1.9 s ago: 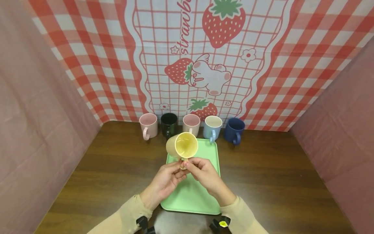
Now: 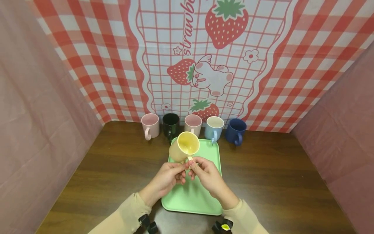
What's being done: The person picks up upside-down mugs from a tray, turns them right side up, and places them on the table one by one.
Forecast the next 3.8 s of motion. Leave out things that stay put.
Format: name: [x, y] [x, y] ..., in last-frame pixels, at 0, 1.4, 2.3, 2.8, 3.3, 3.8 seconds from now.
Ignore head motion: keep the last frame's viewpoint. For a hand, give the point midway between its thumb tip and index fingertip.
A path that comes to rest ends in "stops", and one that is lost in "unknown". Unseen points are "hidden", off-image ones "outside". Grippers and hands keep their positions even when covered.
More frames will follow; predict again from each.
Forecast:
yellow mug: [185, 147] [203, 142] [235, 145] [257, 140] [261, 133] [260, 132]
left hand: [192, 168] [188, 166] [172, 163] [165, 162] [163, 164] [164, 165]
right hand: [191, 164] [212, 157] [246, 158] [267, 151] [268, 142] [265, 139]

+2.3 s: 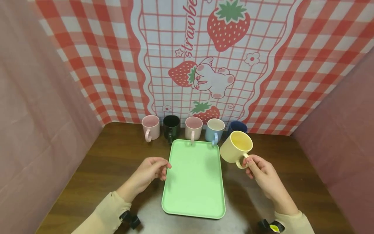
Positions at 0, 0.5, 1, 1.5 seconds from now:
yellow mug: [236, 148] [258, 142] [262, 135] [260, 135]
left hand: [173, 165] [166, 164] [164, 166] [164, 167]
right hand: [247, 161] [268, 153] [269, 144] [266, 142]

